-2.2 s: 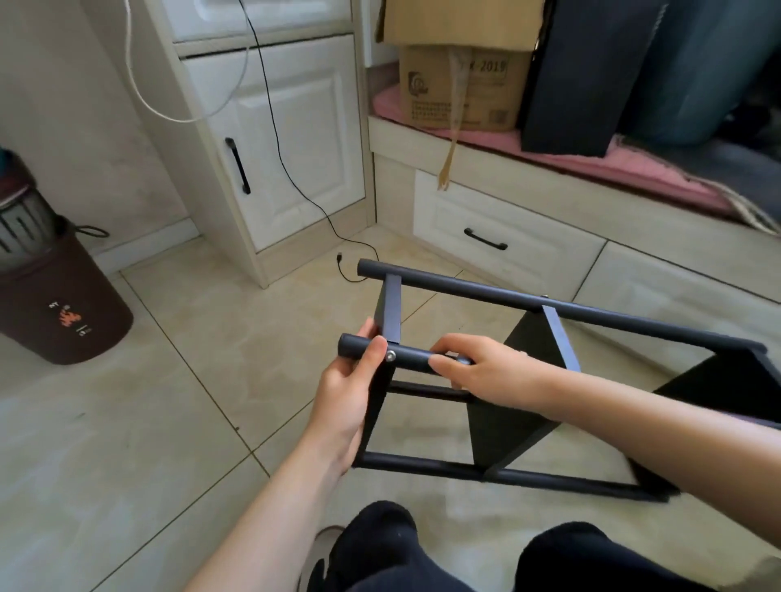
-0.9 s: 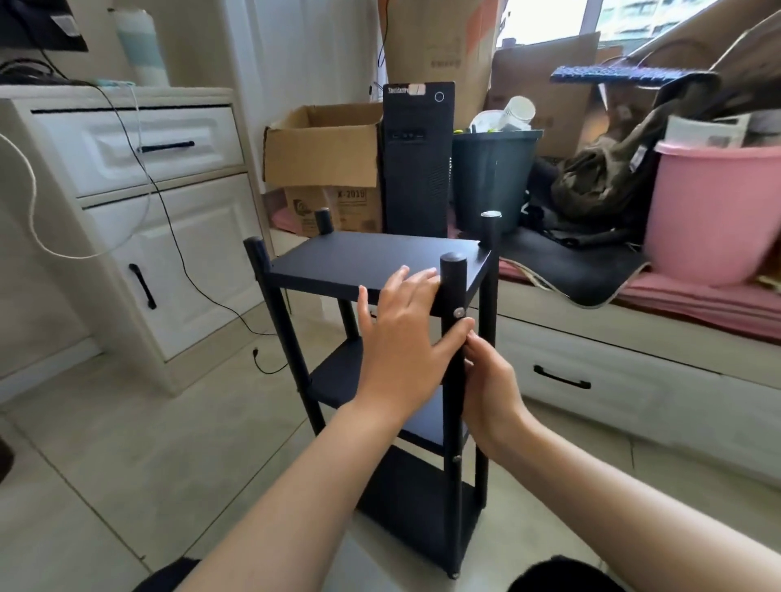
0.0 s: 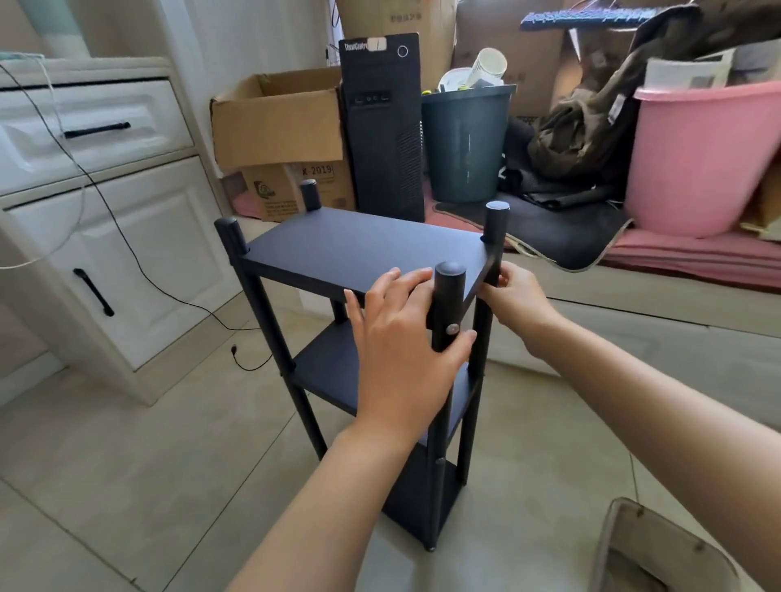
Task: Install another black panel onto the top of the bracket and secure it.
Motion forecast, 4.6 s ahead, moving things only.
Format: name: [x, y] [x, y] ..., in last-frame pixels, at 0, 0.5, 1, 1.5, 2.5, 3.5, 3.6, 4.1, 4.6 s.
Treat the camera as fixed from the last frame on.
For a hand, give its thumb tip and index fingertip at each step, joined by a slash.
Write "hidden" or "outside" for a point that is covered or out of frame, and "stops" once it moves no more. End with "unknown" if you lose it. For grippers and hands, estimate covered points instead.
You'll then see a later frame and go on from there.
black three-tier shelf rack: [381, 376] [444, 415] [434, 445] [442, 476] [450, 478] [474, 459] [472, 454] [474, 444] [470, 461]
left hand: [468, 328]/[446, 288] [455, 360]/[458, 301] [355, 357]/[336, 242] [458, 366]/[483, 318] [441, 358]/[475, 319] [496, 474]/[493, 359] [450, 438]/[438, 306] [384, 338]/[302, 246] [547, 350]/[570, 314]
right hand: [470, 280]/[473, 272] [521, 324]/[526, 316] [473, 395]/[502, 416] [467, 420]/[485, 442] [456, 430]/[473, 434] [582, 335]/[591, 319] [592, 334]/[603, 317] [596, 374]/[603, 370] [564, 414]/[590, 430]

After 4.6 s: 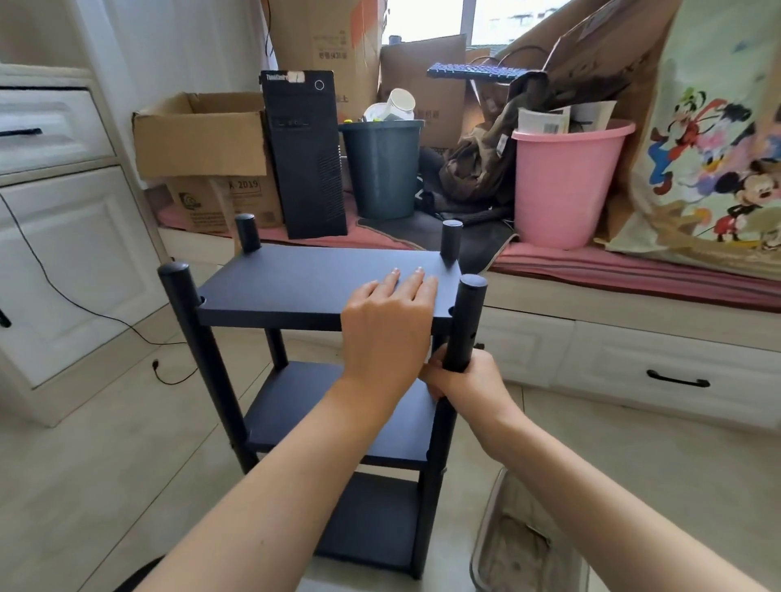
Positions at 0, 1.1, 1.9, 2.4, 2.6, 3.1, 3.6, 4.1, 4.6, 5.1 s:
black three-tier shelf rack: [344, 413] [347, 412] [350, 400] [358, 397] [367, 399] [367, 409] [365, 410] [336, 414] [370, 421] [400, 422]
left hand: [406, 321]/[420, 292] [409, 308]/[422, 286] [257, 324]/[281, 291] [274, 335]/[252, 229] [316, 348]/[297, 256] [314, 316]/[347, 300] [320, 336]/[352, 299] [352, 332]/[365, 298] [407, 340]/[412, 297] [443, 330]/[441, 299]
right hand: [421, 372]/[434, 380] [429, 371]/[432, 378] [445, 334]/[455, 331] [472, 315]/[496, 316] [476, 339]/[481, 318] [305, 436]/[312, 394] [310, 410]/[315, 392] [372, 389]/[367, 381] [416, 382]/[419, 376] [475, 407]/[476, 398]

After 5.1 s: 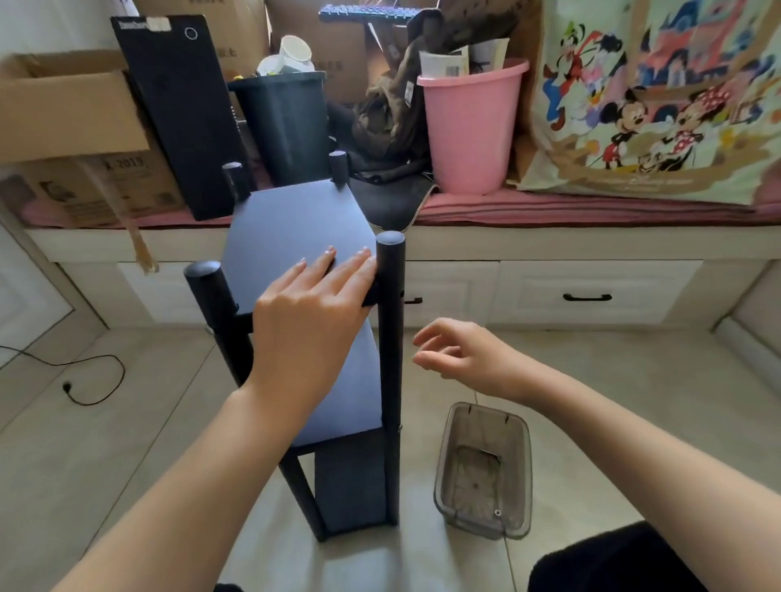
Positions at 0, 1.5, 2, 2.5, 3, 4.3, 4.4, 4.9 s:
black three-tier shelf rack: [336, 385] [361, 356] [356, 360] [342, 383] [329, 381] stops
silver bolt: hidden hidden hidden [426, 424] [427, 311] [421, 300] stops
left hand: [364, 287]/[357, 255] [361, 292]/[354, 264] [358, 293]/[358, 263] [360, 304]/[366, 262] [362, 341]/[375, 359] [371, 305]/[361, 279] stops
right hand: [410, 355]/[411, 346] [458, 455]/[459, 461] [476, 460]/[469, 456] [429, 416]/[427, 420] [430, 291]/[429, 304] [445, 305]/[434, 301] [444, 304]/[433, 301] [436, 311]/[427, 303]

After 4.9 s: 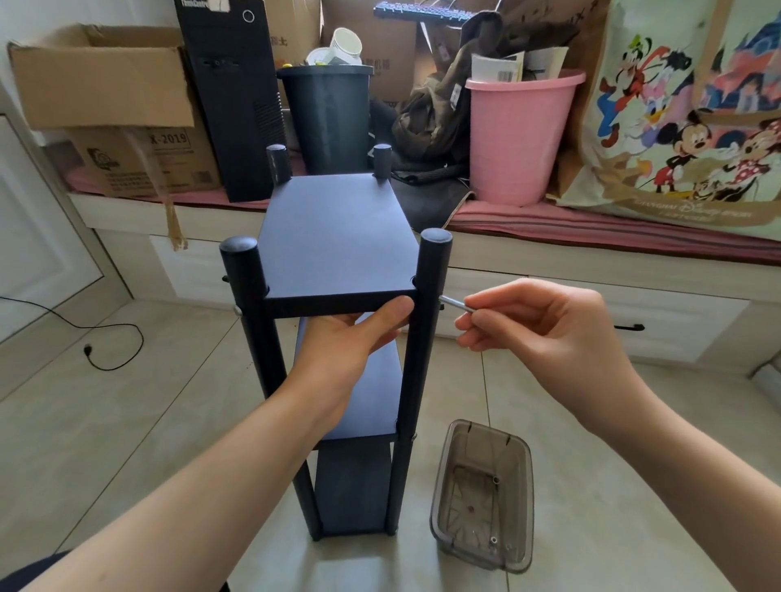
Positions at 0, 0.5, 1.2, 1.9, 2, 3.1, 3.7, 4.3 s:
black three-tier shelf rack: [351, 385] [349, 385] [350, 383] [350, 384] [349, 384] [351, 384] [360, 386] [369, 384]
silver bolt: [456, 304] [443, 299] [438, 300] [442, 298] [440, 300] [423, 306] [429, 304] hidden
left hand: [408, 307]/[398, 280] [410, 308]/[399, 282] [413, 305]/[394, 282] [411, 303]/[394, 277] [408, 303]/[394, 276] [389, 284]/[364, 314] [429, 298]/[399, 261] [425, 295]/[401, 264]
right hand: [477, 318]/[468, 309] [449, 309]/[447, 300] [440, 301]/[445, 301] [448, 302]/[446, 301] [441, 301]/[446, 296] [423, 308]/[406, 264] [436, 284]/[409, 265] [477, 403]/[468, 406]

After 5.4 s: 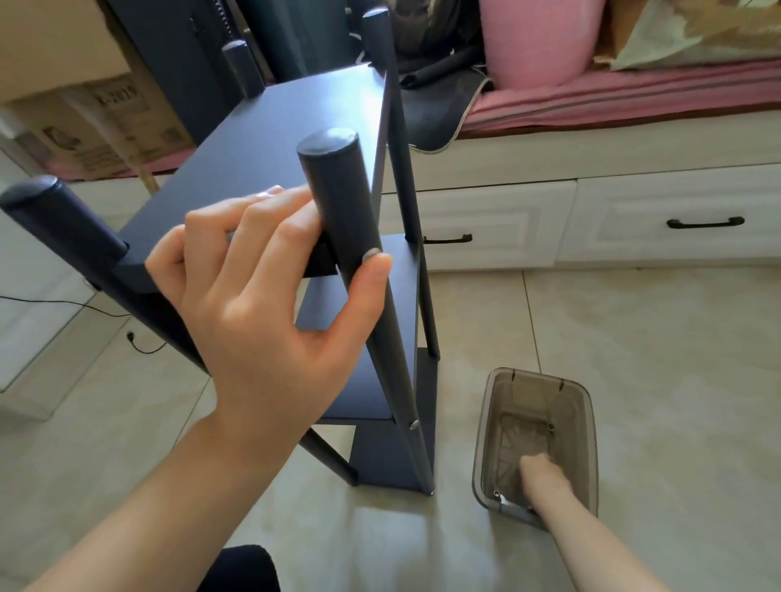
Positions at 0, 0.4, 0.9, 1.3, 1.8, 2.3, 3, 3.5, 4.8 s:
black three-tier shelf rack: [348, 342] [349, 341] [348, 344] [317, 376] [297, 369] [174, 353] [180, 406] [218, 416] [218, 411]
silver bolt: [371, 255] [372, 255] [374, 253] hidden hidden hidden hidden hidden [118, 537]
small silver nut: hidden hidden hidden [489, 410] hidden hidden hidden hidden [167, 491]
left hand: [359, 230]/[325, 221] [362, 229]/[328, 219] [366, 233]/[333, 222] [389, 226]/[354, 194] [331, 231]/[310, 190] [26, 228]/[53, 248] [12, 497]/[43, 475] [106, 531]/[122, 510] [120, 534]/[139, 484]
right hand: [542, 479]/[532, 464] [543, 484]/[531, 470] [502, 461]/[500, 463] [491, 404]/[488, 403] [407, 320]/[401, 316] [233, 319]/[227, 325] [171, 427]/[176, 431] [208, 454]/[202, 459] [175, 489]/[177, 492]

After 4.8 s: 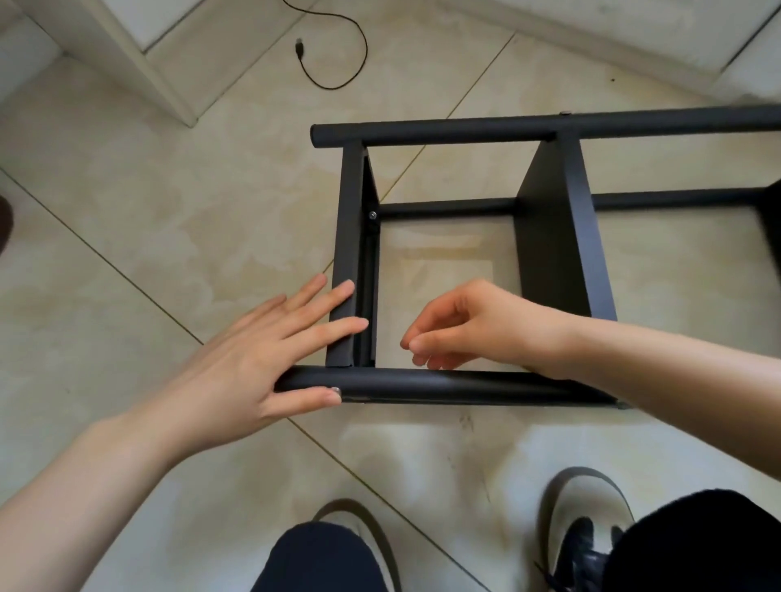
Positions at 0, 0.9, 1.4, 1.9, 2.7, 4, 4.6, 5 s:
black three-tier shelf rack: [561, 262] [548, 250] [545, 249] [543, 249] stops
small silver nut: [405, 345] [358, 362] hidden hidden hidden hidden hidden hidden
left hand: [342, 391]/[367, 313] [341, 411]/[356, 323] [338, 410]/[361, 325] [343, 411]/[359, 325] [338, 410]/[361, 327] [338, 411]/[360, 328] [339, 409]/[362, 330] [339, 409]/[359, 316]
right hand: [412, 346]/[406, 346] [357, 367]/[353, 360] [348, 371]/[345, 375] [347, 370]/[345, 377] [348, 373]/[354, 377] [349, 368]/[349, 375] [348, 372]/[349, 381] [346, 371]/[345, 381]

